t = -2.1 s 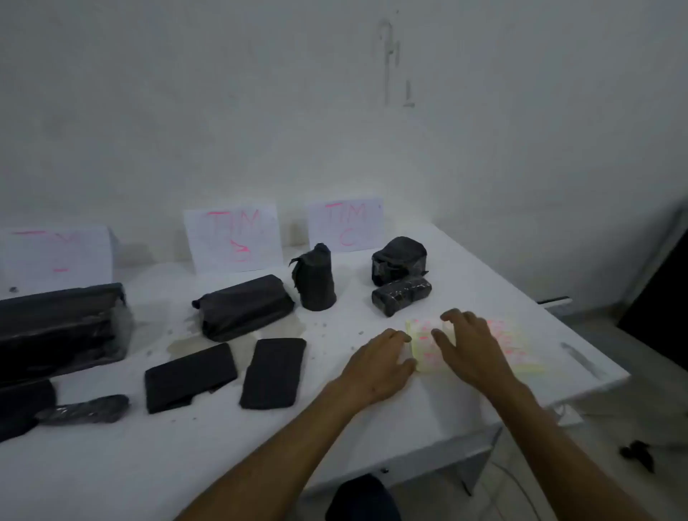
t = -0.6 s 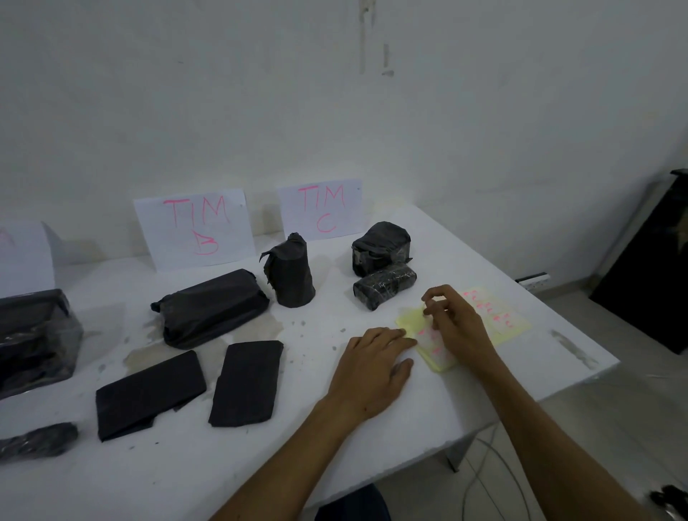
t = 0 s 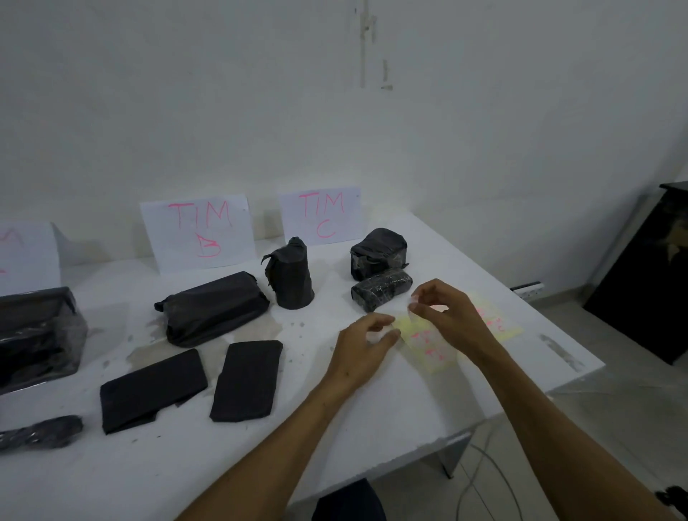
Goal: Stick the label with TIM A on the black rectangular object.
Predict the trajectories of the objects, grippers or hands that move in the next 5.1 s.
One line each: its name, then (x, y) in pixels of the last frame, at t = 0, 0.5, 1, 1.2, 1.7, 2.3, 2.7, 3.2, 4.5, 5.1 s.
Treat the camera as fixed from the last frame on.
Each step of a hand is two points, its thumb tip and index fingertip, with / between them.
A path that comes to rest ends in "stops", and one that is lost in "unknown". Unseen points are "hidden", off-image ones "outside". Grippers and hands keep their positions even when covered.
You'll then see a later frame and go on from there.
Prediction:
white label with pink writing: (424, 308) (353, 313) (244, 343) (253, 344) (252, 363) (253, 369) (253, 371) (248, 371) (252, 370) (249, 376)
left hand: (397, 330)/(395, 319) (340, 305)/(339, 310) (228, 342)/(228, 353) (254, 376)/(228, 373) (242, 414)/(228, 374) (247, 411)/(234, 368) (246, 411)/(233, 370) (246, 412)/(233, 376) (244, 411)/(241, 383) (246, 411)/(242, 386)
right hand: (411, 305)/(414, 301) (349, 312)/(347, 285) (256, 332)/(257, 337) (265, 328)/(266, 337) (261, 346)/(272, 354) (263, 354)/(273, 362) (261, 356)/(271, 362) (259, 358)/(270, 362) (256, 363)/(274, 364) (252, 370)/(254, 359)

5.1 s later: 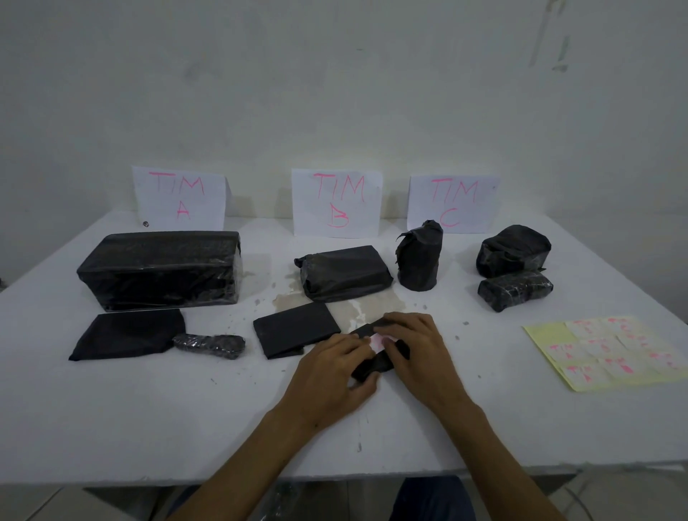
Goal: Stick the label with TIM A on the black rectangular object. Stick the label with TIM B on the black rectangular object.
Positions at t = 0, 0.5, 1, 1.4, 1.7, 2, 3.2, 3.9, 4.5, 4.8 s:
left hand: (378, 373)/(374, 350) (378, 373)/(374, 350) (378, 376)/(366, 355) (382, 376)/(371, 340) (375, 373)/(362, 344) (377, 372)/(377, 340) (564, 371)/(559, 333) (561, 375)/(552, 342) stops
right hand: (384, 338)/(382, 329) (409, 349)/(403, 328) (398, 350)/(390, 325) (400, 352)/(390, 325) (399, 353)/(394, 322) (399, 354)/(393, 322) (593, 341)/(597, 332) (558, 326)/(573, 315) (559, 323)/(557, 315) (560, 324)/(562, 321)

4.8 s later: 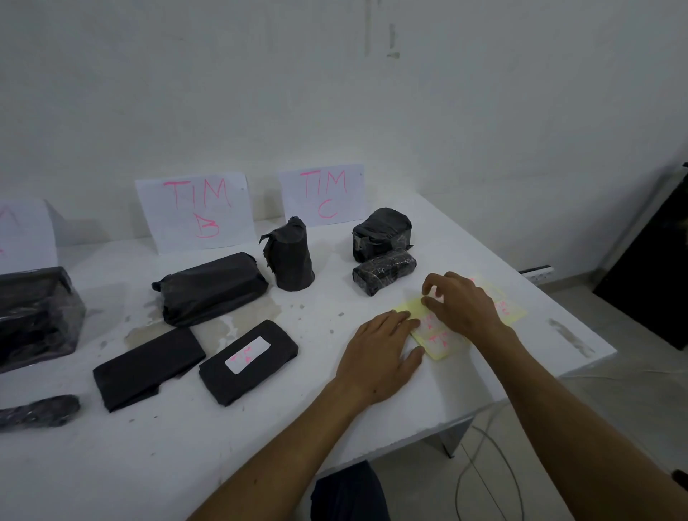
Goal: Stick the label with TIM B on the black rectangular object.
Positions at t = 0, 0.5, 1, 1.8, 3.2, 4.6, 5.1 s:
white label with pink writing: hidden (437, 293) (445, 286) (465, 284) (317, 300) (189, 272) (195, 275)
left hand: (420, 345)/(414, 317) (419, 345)/(412, 317) (419, 346)/(414, 318) (417, 346)/(412, 316) (319, 294)/(321, 304) (191, 277)/(191, 274) (198, 281)/(195, 277)
right hand: (423, 296)/(425, 293) (427, 291)/(434, 289) (439, 287)/(430, 284) (482, 282)/(474, 267) (336, 291)/(325, 290) (220, 267)/(219, 264) (219, 270)/(219, 265)

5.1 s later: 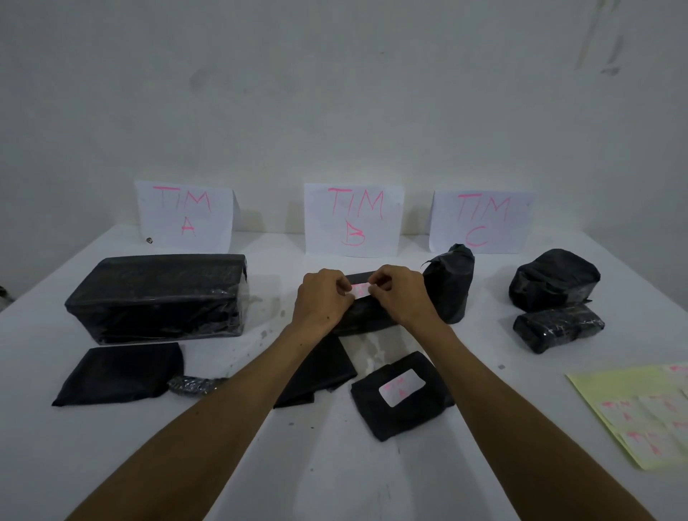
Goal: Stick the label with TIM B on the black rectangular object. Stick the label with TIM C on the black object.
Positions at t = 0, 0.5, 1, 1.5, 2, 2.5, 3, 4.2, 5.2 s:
left hand: (352, 293)/(349, 288) (350, 292)/(347, 293) (354, 308)/(351, 301) (354, 313)/(336, 288) (384, 310)/(366, 299) (388, 317)/(374, 282) (393, 314)/(395, 280) (663, 444)/(633, 390) (659, 442)/(631, 390)
right hand: (372, 285)/(372, 281) (371, 289)/(370, 283) (381, 299)/(379, 294) (376, 312)/(385, 288) (420, 339)/(421, 313) (473, 346)/(462, 340) (466, 354)/(460, 352) (682, 380)/(670, 366) (683, 367)/outside

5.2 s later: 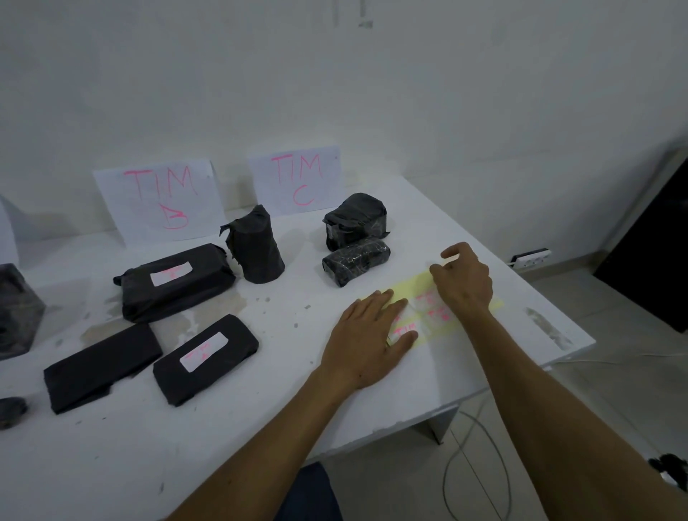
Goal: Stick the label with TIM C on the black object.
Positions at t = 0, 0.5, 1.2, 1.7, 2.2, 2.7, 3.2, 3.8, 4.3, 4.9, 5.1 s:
white label with pink writing: (449, 266) (468, 266) (464, 259) (362, 272) (352, 273) (353, 248) stops
left hand: (410, 329)/(400, 296) (410, 330)/(401, 296) (411, 327)/(398, 291) (344, 274)/(358, 272) (351, 277)/(348, 271) (339, 247)/(339, 241) (341, 244)/(339, 241) (348, 252)/(350, 246) (338, 275)/(350, 245) (330, 278)/(346, 242) (330, 280)/(338, 243)
right hand: (438, 268)/(445, 257) (477, 264)/(476, 249) (462, 252)/(466, 249) (360, 281)/(365, 277) (370, 270)/(362, 264) (368, 246)/(368, 244) (369, 247)/(367, 244) (371, 257)/(359, 246) (373, 268)/(369, 236) (372, 268)/(359, 235) (373, 273)/(367, 233)

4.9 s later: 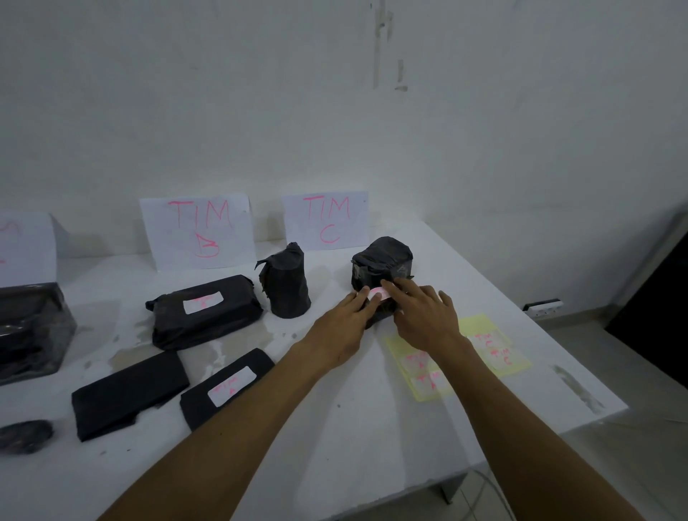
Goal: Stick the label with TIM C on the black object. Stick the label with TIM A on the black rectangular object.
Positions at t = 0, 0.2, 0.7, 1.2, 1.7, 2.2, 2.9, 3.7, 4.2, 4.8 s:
white label with pink writing: (415, 361) (415, 361) (415, 361) (415, 361) (415, 361) (417, 357) (423, 346) (298, 345) (142, 372) (127, 385)
left hand: (357, 318)/(375, 285) (357, 321)/(367, 285) (352, 328)/(361, 288) (409, 368)/(397, 348) (407, 369)/(399, 350) (407, 370)/(398, 355) (408, 378)/(397, 352) (290, 338)/(290, 341) (128, 378)/(119, 364) (113, 390)/(103, 386)
right hand: (398, 312)/(387, 278) (399, 316)/(395, 276) (424, 310)/(427, 286) (439, 355)/(433, 347) (437, 357)/(432, 351) (432, 344)/(431, 342) (443, 334)/(442, 336) (319, 331)/(322, 329) (169, 361)/(174, 347) (150, 366)/(157, 354)

